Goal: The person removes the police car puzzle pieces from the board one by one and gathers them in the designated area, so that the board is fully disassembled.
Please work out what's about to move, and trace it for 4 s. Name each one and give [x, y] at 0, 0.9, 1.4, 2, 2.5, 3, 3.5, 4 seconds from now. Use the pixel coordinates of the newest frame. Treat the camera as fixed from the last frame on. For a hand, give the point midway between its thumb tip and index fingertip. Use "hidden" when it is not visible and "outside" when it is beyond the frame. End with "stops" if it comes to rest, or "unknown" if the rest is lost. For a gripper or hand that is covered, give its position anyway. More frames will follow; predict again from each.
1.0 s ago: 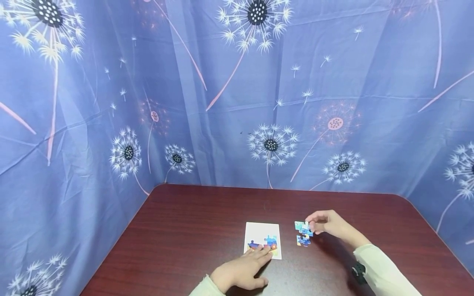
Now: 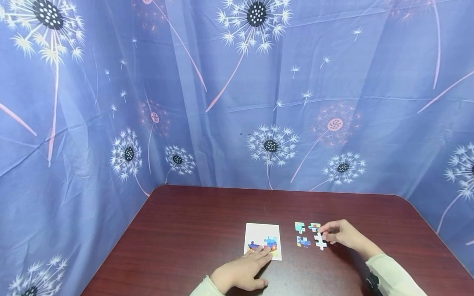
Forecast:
right hand: [324, 236] [323, 235] [314, 229] [282, 227] [273, 237] [273, 240] [274, 237] [277, 231]

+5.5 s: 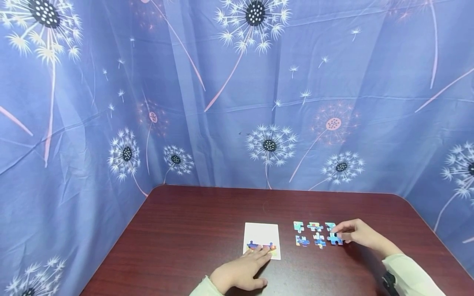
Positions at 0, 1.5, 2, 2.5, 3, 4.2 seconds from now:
right hand: [338, 234] [338, 238] [337, 235] [329, 231] [306, 223] [260, 239]

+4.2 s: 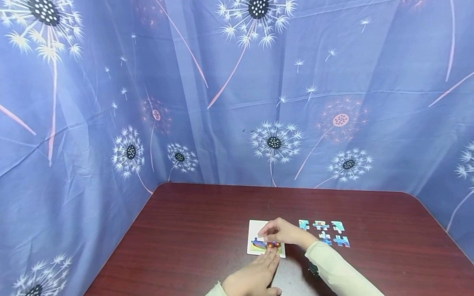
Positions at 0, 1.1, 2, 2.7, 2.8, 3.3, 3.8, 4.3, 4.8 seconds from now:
blue and yellow corner puzzle piece: [257, 245] [257, 245] [257, 244] [278, 230] [283, 232] [301, 242] [309, 255] stops
right hand: [264, 238] [261, 241] [261, 239] [281, 226] [287, 227] [306, 236] [314, 249] stops

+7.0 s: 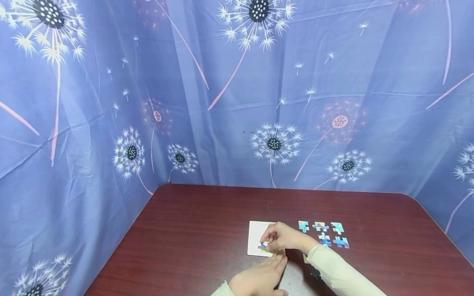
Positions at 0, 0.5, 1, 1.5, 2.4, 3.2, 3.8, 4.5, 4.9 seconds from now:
blue, red and yellow edge puzzle piece: [265, 247] [266, 247] [267, 245] [277, 234] [315, 244] [328, 258] stops
right hand: [267, 246] [267, 245] [268, 240] [279, 231] [318, 238] [330, 253] [329, 254] [329, 251] [323, 244]

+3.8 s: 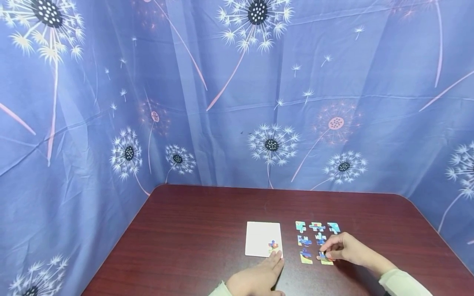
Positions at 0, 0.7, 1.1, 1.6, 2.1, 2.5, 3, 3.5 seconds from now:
left hand: [288, 278] [287, 276] [279, 263] [260, 239] [253, 238] [255, 242] unknown
right hand: [326, 254] [326, 250] [319, 244] [306, 239] [289, 236] [277, 239] [277, 246] unknown

